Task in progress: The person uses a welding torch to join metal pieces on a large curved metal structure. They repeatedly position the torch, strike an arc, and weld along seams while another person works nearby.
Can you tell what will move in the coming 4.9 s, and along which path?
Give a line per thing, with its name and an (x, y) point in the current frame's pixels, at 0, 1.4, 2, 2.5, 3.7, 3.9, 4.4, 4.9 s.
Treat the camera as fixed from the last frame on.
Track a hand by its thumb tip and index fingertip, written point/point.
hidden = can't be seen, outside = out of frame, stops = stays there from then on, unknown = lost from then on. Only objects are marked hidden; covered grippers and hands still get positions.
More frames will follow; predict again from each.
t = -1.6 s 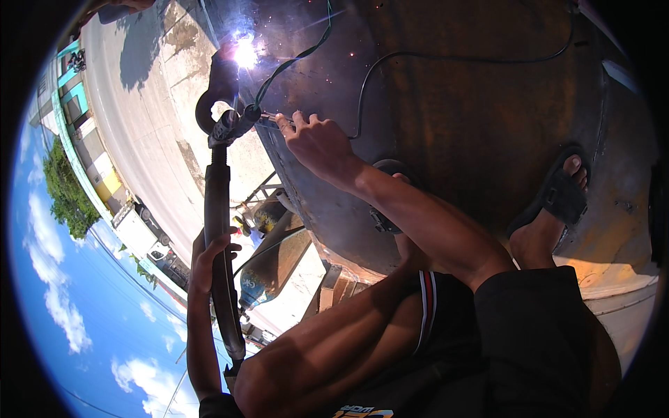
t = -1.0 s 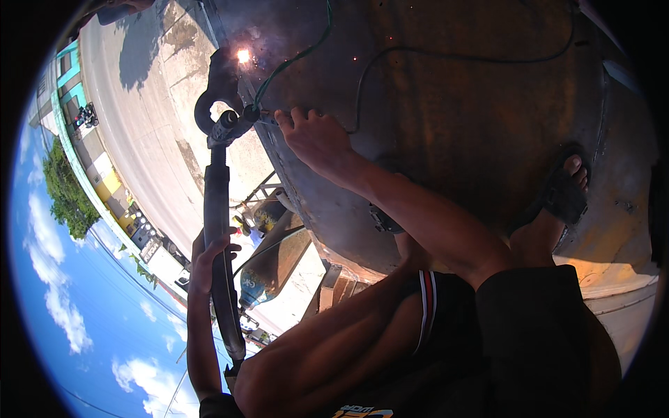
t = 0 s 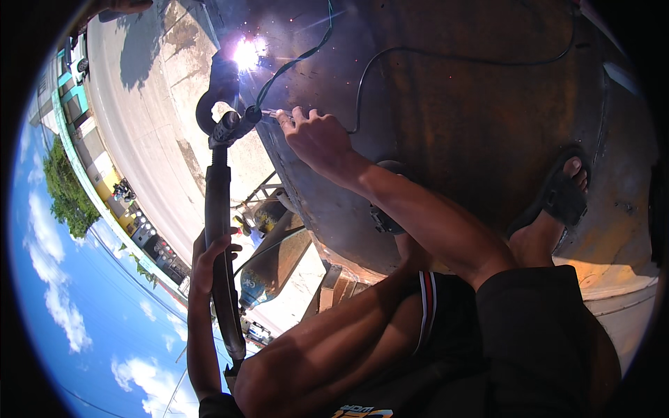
black welding electrode holder with rod: (282, 118) (280, 116) (280, 116) (281, 121) (351, 185) (367, 181) (374, 169) (392, 177)
left hand: (224, 236)/(228, 225) (224, 236)/(228, 225) (225, 237)/(229, 226) (225, 237)/(228, 224) (247, 207)/(244, 198) (246, 207)/(243, 200) stops
right hand: (295, 127)/(283, 109) (298, 129)/(280, 106) (297, 127)/(280, 106) (294, 133)/(287, 118) (377, 195)/(351, 177) (396, 189)/(365, 170) (410, 176)/(375, 157) (434, 183)/(390, 166)

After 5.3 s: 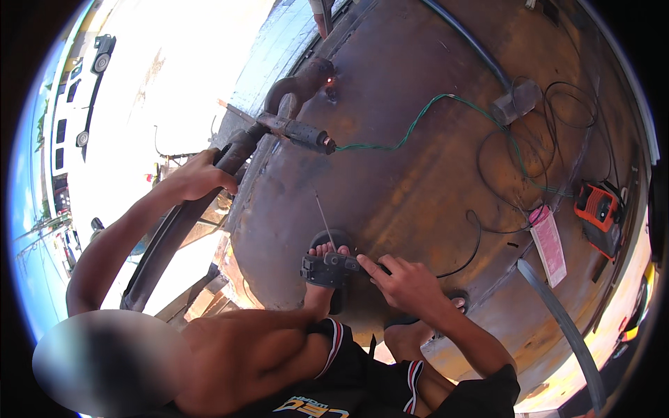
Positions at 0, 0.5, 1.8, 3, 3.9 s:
black welding electrode holder with rod: (358, 264) (394, 293) hidden (231, 2) (73, 133)
left hand: (233, 193)/(221, 167) (243, 181)/(227, 175) (263, 183)/(249, 175) (205, 249)/(193, 240) (203, 243)/(191, 232)
right hand: (381, 282)/(361, 256) (420, 313)/(402, 279) unknown

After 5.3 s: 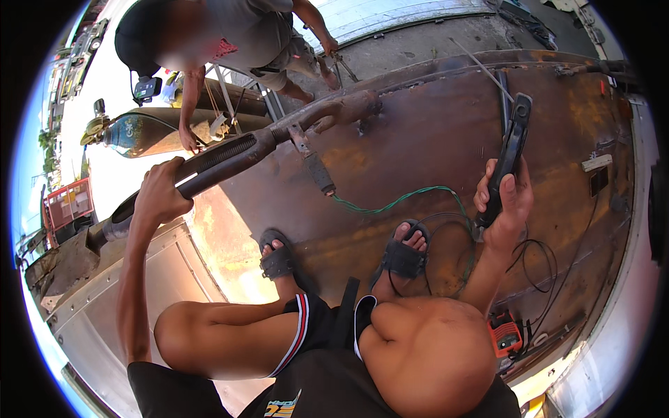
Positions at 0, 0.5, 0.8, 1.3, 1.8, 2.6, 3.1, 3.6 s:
black welding electrode holder with rod: (508, 157) (503, 162) (499, 165) (477, 153) (467, 156) (476, 157) (482, 147) (471, 147)
left hand: (182, 199)/(180, 163) (185, 195)/(180, 164) (186, 194)/(180, 157) (194, 193)/(189, 163) (133, 327)/(127, 281) (339, 202)/(388, 179) (488, 124)/(498, 113) (472, 125)/(495, 106)
right hand: (511, 177)/(506, 144) (501, 182)/(499, 151) (493, 177)/(493, 153) (471, 167)/(471, 144) (446, 172)/(467, 147) (466, 173)/(480, 154) (481, 164)/(480, 151) (469, 168)/(473, 144)

